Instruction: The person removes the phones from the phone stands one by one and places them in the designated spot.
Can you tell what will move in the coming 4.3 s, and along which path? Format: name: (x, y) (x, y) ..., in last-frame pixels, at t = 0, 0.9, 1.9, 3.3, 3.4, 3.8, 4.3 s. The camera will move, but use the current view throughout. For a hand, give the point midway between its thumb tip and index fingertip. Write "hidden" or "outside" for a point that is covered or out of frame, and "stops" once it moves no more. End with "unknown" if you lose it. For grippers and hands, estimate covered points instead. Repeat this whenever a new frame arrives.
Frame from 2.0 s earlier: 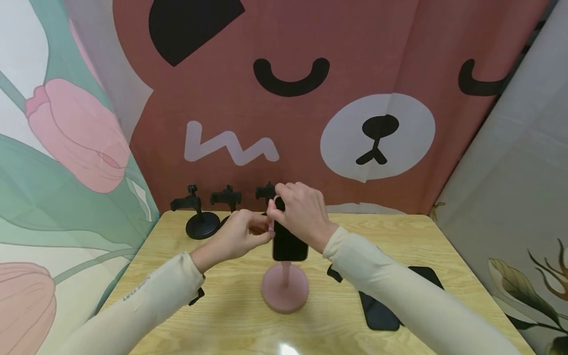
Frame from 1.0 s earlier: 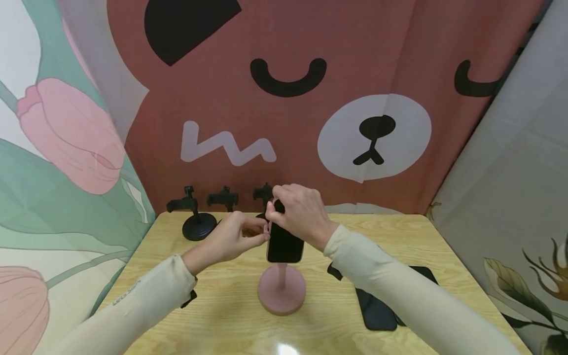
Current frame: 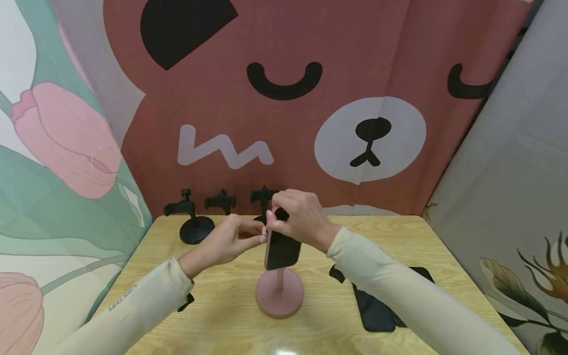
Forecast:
phone in pink case: (283, 239) (280, 245) (291, 259) (330, 256) (333, 256) (344, 256) (350, 265)
right hand: (274, 213) (271, 221) (278, 234) (322, 228) (325, 228) (338, 229) (342, 239)

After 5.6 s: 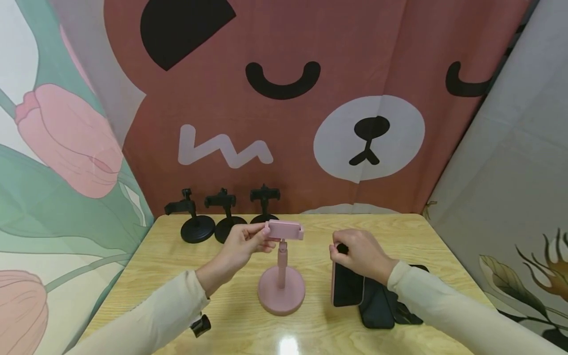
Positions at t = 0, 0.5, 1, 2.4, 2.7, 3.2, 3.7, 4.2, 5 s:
phone in pink case: (348, 276) (351, 277) (352, 282) (347, 296) (346, 297) (344, 300) (345, 301) (343, 301) (340, 299)
pink phone stand: (282, 268) (287, 255) (293, 242) (302, 218) (302, 218) (306, 215) (304, 210) (304, 208) (304, 212)
left hand: (276, 226) (279, 214) (283, 200) (295, 178) (295, 178) (300, 176) stops
right hand: (338, 251) (340, 250) (340, 254) (335, 268) (333, 269) (332, 271) stops

